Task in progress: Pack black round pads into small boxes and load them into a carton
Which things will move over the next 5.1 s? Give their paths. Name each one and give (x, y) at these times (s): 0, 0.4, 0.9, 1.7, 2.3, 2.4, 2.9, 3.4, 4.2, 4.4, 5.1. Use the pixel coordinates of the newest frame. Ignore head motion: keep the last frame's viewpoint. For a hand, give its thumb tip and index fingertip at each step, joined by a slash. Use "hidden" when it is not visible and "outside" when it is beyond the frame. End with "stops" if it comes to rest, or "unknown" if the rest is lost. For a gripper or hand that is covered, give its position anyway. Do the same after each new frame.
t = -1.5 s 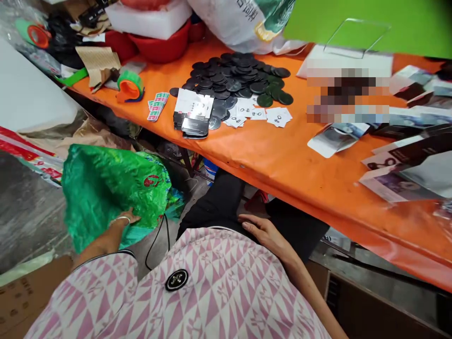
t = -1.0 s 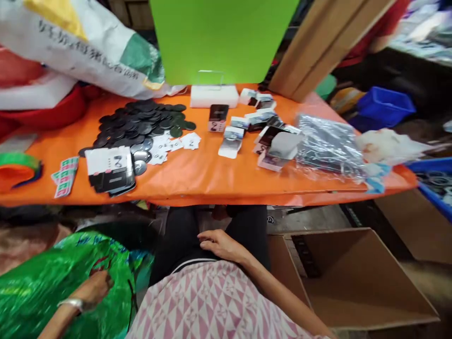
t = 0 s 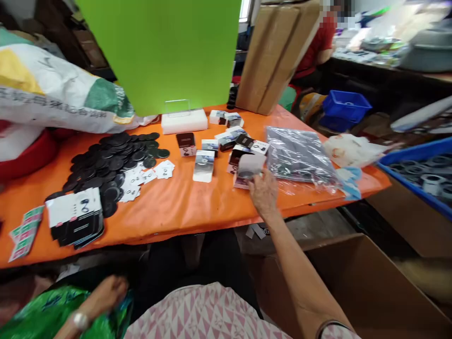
small printed product box: (249, 172) (249, 179) (228, 188) stops
black round pad: hidden hidden hidden hidden (182, 207) (183, 206) (183, 205) (190, 211) (194, 214) (197, 212) (205, 207)
white instruction card: hidden hidden hidden hidden (163, 171) (166, 171) (157, 177) (181, 210) (184, 215) (185, 214) (215, 215)
white instruction card: hidden hidden hidden hidden hidden hidden hidden hidden hidden (169, 207) (145, 203)
left hand: (141, 271)/(125, 286) (148, 228)/(150, 235) (118, 201)/(122, 190) (122, 218)/(124, 214) (162, 179)/(163, 174) (165, 175)/(167, 166) (159, 175)/(159, 175) (177, 203)/(174, 206) (179, 205)/(177, 211) (159, 201)/(159, 203) (207, 203)/(203, 193)
right hand: (251, 181)/(251, 178) (249, 188)/(249, 191) (223, 197)/(227, 200) (159, 230)/(155, 226) (182, 205)/(183, 205) (183, 205)/(184, 204) (184, 203)/(184, 202) (185, 209)/(184, 210) (188, 217)/(189, 210) (191, 218)/(194, 205) (215, 217)/(222, 202)

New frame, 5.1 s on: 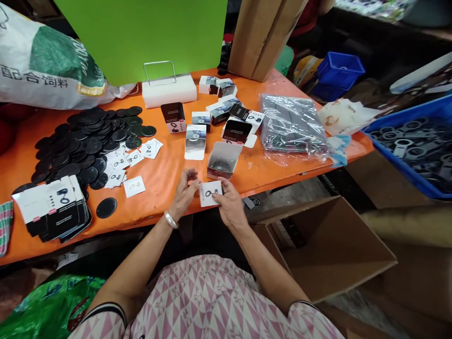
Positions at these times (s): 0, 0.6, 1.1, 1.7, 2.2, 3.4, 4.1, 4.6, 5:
small printed product box: (223, 162) (186, 182) (173, 192) (172, 191) (174, 192) (174, 188) (174, 197) (172, 196) (251, 163)
black round pad: (201, 187) (212, 180) (167, 184) hidden hidden hidden hidden hidden hidden
white instruction card: (210, 193) (216, 184) (171, 180) hidden hidden hidden hidden hidden hidden
left hand: (202, 182)/(196, 171) (187, 198)/(181, 182) (173, 207)/(168, 190) (173, 207)/(167, 189) (173, 208)/(167, 189) (171, 190)/(169, 183) (177, 208)/(170, 187) (176, 206)/(169, 187) (176, 203)/(168, 183)
right hand: (211, 195)/(217, 180) (221, 185)/(218, 174) (169, 192)/(166, 192) (165, 190)/(167, 193) (170, 191)/(167, 193) (179, 190)/(174, 170) (176, 198)/(171, 189) (181, 206)/(170, 198) (253, 168)/(249, 159)

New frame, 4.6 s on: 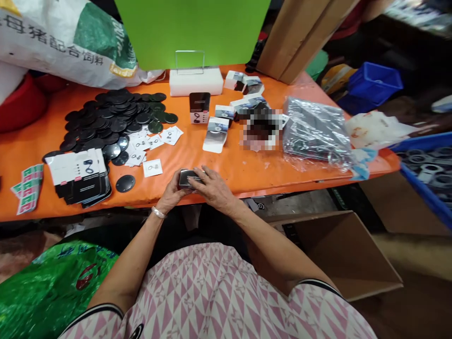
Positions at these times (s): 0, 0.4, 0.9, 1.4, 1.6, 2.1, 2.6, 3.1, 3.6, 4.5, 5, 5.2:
small printed product box: (189, 180) (270, 160) (291, 161) stops
small printed product box: (261, 130) (261, 130) (252, 137) (171, 164) (171, 175) (171, 173) (171, 173) (171, 173) (171, 173) (180, 174) (182, 175) (183, 174)
black round pad: hidden hidden hidden hidden hidden hidden hidden (154, 127) (169, 131) hidden hidden hidden
small stack of white cards: hidden hidden hidden (166, 132) (166, 132) (170, 139) (172, 140) (184, 151) stops
white instruction card: hidden hidden hidden hidden hidden hidden hidden (185, 138) (179, 125) hidden hidden hidden
left hand: (193, 189)/(188, 171) (193, 187)/(186, 167) (195, 185)/(190, 170) (182, 178)/(172, 166) (169, 187)/(168, 175) (148, 138)/(145, 133) (155, 131)/(153, 127) (154, 127)/(148, 124) (166, 128)/(154, 130) (180, 187)/(176, 167) (166, 172)/(177, 168) (177, 173)/(180, 169)
right hand: (197, 190)/(188, 181) (273, 165)/(270, 155) (256, 130)/(255, 132) (163, 171)/(170, 179) (179, 131)/(180, 138) (169, 139)/(175, 133) (175, 138)/(177, 131) (188, 139)/(186, 139) (172, 128)/(173, 131) (180, 175)/(181, 177) (195, 168)/(194, 157) (186, 173)/(180, 160)

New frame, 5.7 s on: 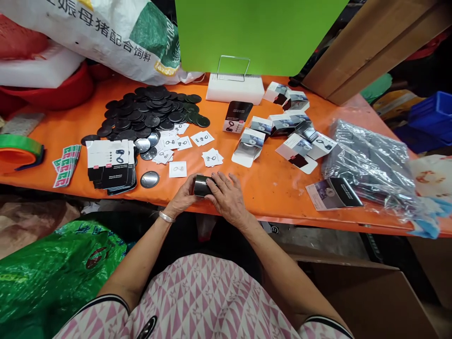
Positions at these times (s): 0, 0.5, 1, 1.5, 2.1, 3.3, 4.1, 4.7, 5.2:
small printed product box: (203, 186) (202, 185) (266, 177) (313, 187) stops
small printed product box: (249, 147) (249, 147) (249, 147) (248, 144) (228, 188) (210, 183) (209, 180) stops
black round pad: hidden hidden hidden hidden (207, 119) (199, 118) (199, 143) (193, 153) (202, 149)
white instruction card: hidden hidden hidden hidden (199, 137) (199, 137) (199, 137) (200, 138) (192, 156)
left hand: (206, 197)/(203, 177) (206, 198)/(202, 177) (208, 194)/(204, 170) (208, 194)/(206, 175) (228, 198)/(225, 178) (201, 195)/(199, 177) (201, 194)/(199, 175) (195, 191)/(197, 173) (202, 194)/(200, 178)
right hand: (206, 193)/(204, 181) (209, 195)/(203, 183) (268, 182)/(269, 170) (254, 152)/(258, 152) (224, 172)/(222, 177) (201, 121)/(204, 115) (201, 143)/(204, 137) (202, 140)/(201, 140) (192, 159)/(195, 148)

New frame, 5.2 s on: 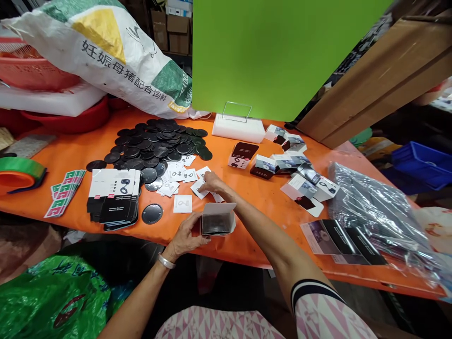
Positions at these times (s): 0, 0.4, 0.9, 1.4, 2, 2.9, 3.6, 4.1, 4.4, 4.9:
small printed product box: (218, 220) (218, 218) (228, 228) (227, 227) (226, 227) (228, 225) (232, 226) (227, 234) (221, 231) (222, 229)
black round pad: (213, 186) (235, 186) (229, 220) hidden hidden hidden hidden hidden hidden hidden
white instruction card: (200, 188) (244, 180) (230, 211) hidden hidden hidden hidden hidden hidden hidden
left hand: (213, 238)/(210, 217) (214, 238)/(211, 216) (225, 247)/(224, 224) (224, 248)/(223, 222) (222, 247)/(222, 221) (224, 247)/(223, 223) (218, 240)/(222, 218) (224, 234)/(222, 214) (226, 247)/(221, 215) (225, 246)/(221, 219)
right hand: (200, 192)/(203, 181) (240, 182)/(243, 182) (234, 215)/(230, 217) (236, 214)/(233, 216) (226, 227)/(224, 226) (227, 228)/(227, 230) (258, 224)/(253, 211) (234, 243)/(223, 229) (225, 244)/(222, 226) (227, 237)/(219, 225)

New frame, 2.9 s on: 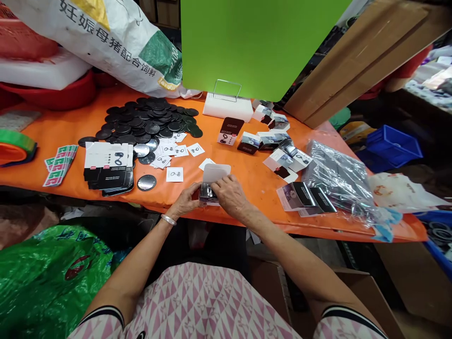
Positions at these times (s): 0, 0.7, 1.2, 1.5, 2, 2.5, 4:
small printed product box: (297, 196) (297, 196) (297, 196) (297, 196) (297, 196) (297, 196) (306, 192)
small printed product box: (212, 187) (215, 186) (211, 192) (206, 192) (207, 190) (206, 189) (288, 189)
left hand: (208, 204)/(208, 187) (203, 196)/(208, 182) (208, 192)/(207, 179) (210, 203)/(207, 180) (209, 203)/(206, 183) (208, 197)/(207, 178) (292, 183)/(281, 173)
right hand: (212, 189)/(212, 192) (236, 182)/(232, 173) (217, 198)/(208, 188) (209, 202)/(207, 189) (211, 195)/(205, 188) (210, 205)/(204, 192) (338, 207)/(338, 205)

